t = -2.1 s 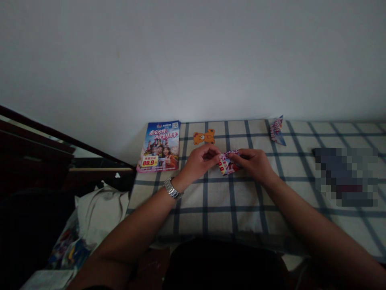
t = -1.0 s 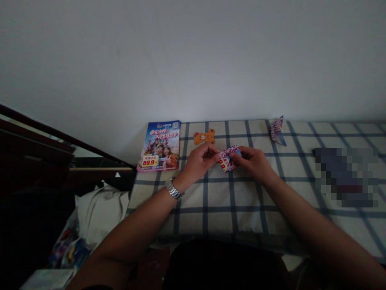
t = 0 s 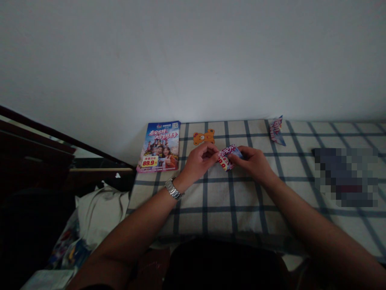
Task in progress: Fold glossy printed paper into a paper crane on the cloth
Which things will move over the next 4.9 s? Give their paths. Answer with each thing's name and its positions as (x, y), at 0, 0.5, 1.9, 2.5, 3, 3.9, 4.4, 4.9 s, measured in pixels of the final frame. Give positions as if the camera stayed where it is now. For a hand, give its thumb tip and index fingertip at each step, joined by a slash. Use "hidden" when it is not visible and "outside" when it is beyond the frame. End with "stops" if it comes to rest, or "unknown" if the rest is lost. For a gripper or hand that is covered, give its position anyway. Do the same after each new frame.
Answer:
folded glossy printed paper: (229, 157) (229, 159) (229, 155) (229, 153) (228, 151) (227, 149) stops

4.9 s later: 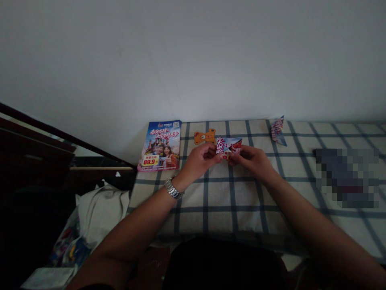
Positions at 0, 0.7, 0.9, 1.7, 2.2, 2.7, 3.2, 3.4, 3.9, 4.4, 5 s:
folded glossy printed paper: (227, 148) (223, 158) (222, 156) (221, 155) (220, 155) (221, 155) (225, 156) (227, 155) stops
left hand: (224, 157)/(221, 155) (227, 160)/(221, 161) (227, 157)/(219, 160) (224, 157)/(218, 159) (222, 155)/(216, 156) (224, 156)/(218, 158) (227, 157)/(218, 163) (227, 156)/(220, 162) (225, 156)/(219, 165) (225, 154)/(225, 159) (222, 150)/(222, 160)
right hand: (230, 156)/(230, 157) (227, 164)/(226, 165) (228, 160)/(227, 164) (228, 160)/(226, 162) (231, 157)/(229, 163) (229, 159)/(227, 162) (230, 159)/(234, 164) (232, 157)/(234, 162) (230, 159)/(232, 162) (233, 156)/(239, 162) (232, 156)/(234, 161)

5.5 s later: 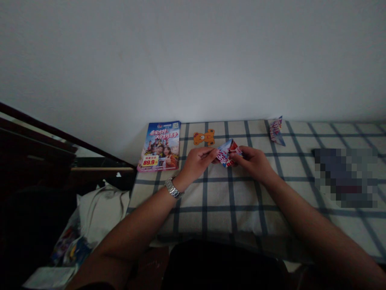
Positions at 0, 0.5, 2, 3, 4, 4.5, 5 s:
folded glossy printed paper: (228, 153) (227, 153) (220, 157) stops
left hand: (221, 151)/(220, 160) (219, 153)/(220, 155) (218, 166)/(221, 159) (221, 163)/(220, 162) stops
right hand: (230, 156)/(233, 160) (229, 157)/(230, 156) (227, 166)/(222, 161) (228, 162)/(225, 163) (227, 157)/(223, 155) (226, 157)/(222, 149) (227, 159)/(225, 153)

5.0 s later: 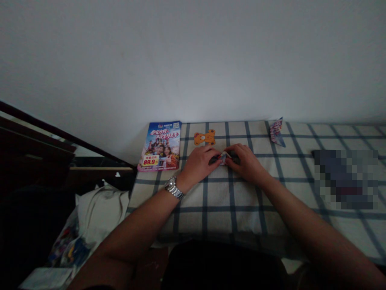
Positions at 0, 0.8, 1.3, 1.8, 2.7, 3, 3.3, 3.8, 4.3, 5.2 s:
left hand: (222, 161)/(221, 157) (222, 160)/(223, 155) (221, 156)/(223, 156) (222, 158)/(225, 155) (222, 157)/(224, 156) (222, 157)/(224, 156) (222, 157)/(224, 156) (221, 154)/(219, 151) (218, 148)/(217, 149) (218, 147)/(217, 149)
right hand: (227, 160)/(225, 153) (227, 160)/(226, 154) (227, 160)/(227, 156) (229, 157)/(229, 153) (228, 157)/(229, 155) (229, 158)/(229, 156) (228, 158)/(228, 156) (232, 154)/(235, 154) stops

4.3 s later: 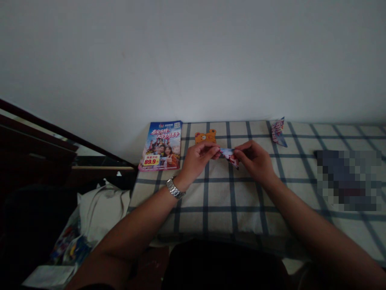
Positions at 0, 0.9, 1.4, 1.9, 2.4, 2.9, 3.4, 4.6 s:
folded glossy printed paper: (227, 155) (227, 155) (227, 156) (228, 157) (229, 157) (229, 155) (229, 164) (224, 164)
left hand: (219, 148)/(218, 148) (218, 146)/(218, 149) (216, 150)/(216, 153) (223, 154)/(221, 152) (223, 154)/(221, 154) (221, 151)/(223, 149) (225, 161)/(225, 160) (224, 159)/(226, 158)
right hand: (235, 152)/(238, 152) (234, 153)/(237, 153) (234, 153)/(236, 153) (234, 155)/(237, 154) (235, 155)/(237, 153) (236, 153)/(238, 152) (229, 160)/(228, 159) (229, 160)/(229, 159)

